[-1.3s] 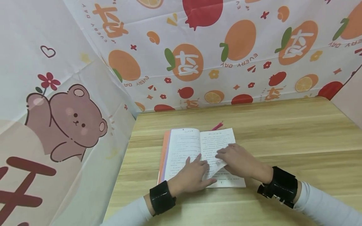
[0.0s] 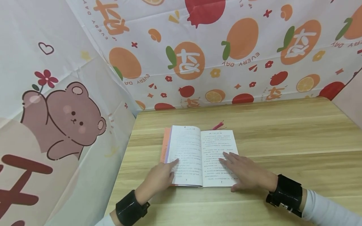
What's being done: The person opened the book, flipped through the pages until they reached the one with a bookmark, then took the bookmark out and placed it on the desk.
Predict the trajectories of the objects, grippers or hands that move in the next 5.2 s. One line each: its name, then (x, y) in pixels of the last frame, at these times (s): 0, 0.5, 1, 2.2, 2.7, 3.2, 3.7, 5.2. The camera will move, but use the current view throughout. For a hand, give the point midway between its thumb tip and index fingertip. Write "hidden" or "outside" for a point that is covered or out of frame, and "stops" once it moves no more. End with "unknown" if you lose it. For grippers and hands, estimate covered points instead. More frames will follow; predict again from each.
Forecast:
left hand: (167, 167) (169, 165) (182, 169) (203, 166) (198, 175) (195, 170) (198, 173) (191, 172)
right hand: (216, 175) (217, 175) (217, 175) (209, 166) (213, 177) (212, 177) (213, 166) (208, 179)

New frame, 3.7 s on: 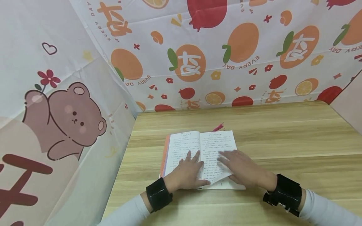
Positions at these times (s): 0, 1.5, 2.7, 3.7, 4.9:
left hand: (197, 174) (191, 173) (193, 164) (188, 144) (186, 163)
right hand: (213, 167) (208, 180) (210, 179) (197, 172) (213, 178)

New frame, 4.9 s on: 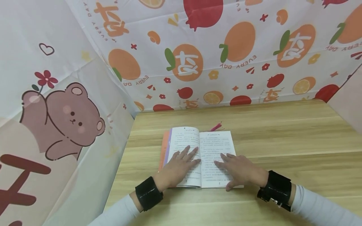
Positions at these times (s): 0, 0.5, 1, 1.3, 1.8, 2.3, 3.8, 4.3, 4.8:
left hand: (184, 162) (185, 165) (193, 169) (188, 153) (170, 152) (164, 153) (184, 165) (195, 175) (202, 168)
right hand: (211, 177) (211, 177) (216, 151) (199, 165) (195, 183) (206, 178) (209, 180) (217, 157) (219, 157)

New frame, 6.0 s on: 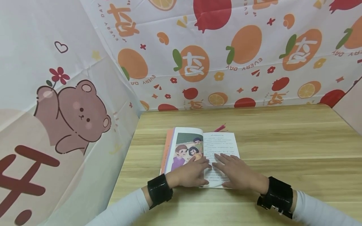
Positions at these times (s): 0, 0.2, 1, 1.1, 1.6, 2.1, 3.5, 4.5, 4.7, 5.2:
tan bookmark with pink tassel: (221, 128) (221, 128) (221, 128) (221, 128) (221, 128) (221, 128) (213, 150) (258, 148) (257, 154) (253, 156)
left hand: (201, 176) (203, 170) (176, 145) (174, 149) (172, 153) (180, 159) (191, 153) stops
right hand: (209, 175) (214, 158) unknown

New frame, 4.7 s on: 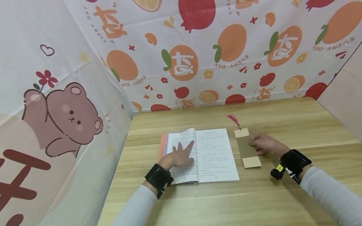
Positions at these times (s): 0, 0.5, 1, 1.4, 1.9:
tan bookmark with pink tassel: (247, 148) (244, 149) (243, 149) (241, 144) (241, 144)
left hand: (184, 150) (184, 151) (184, 152) (177, 170) unknown
right hand: (242, 144) (239, 147) (234, 144) (218, 162) unknown

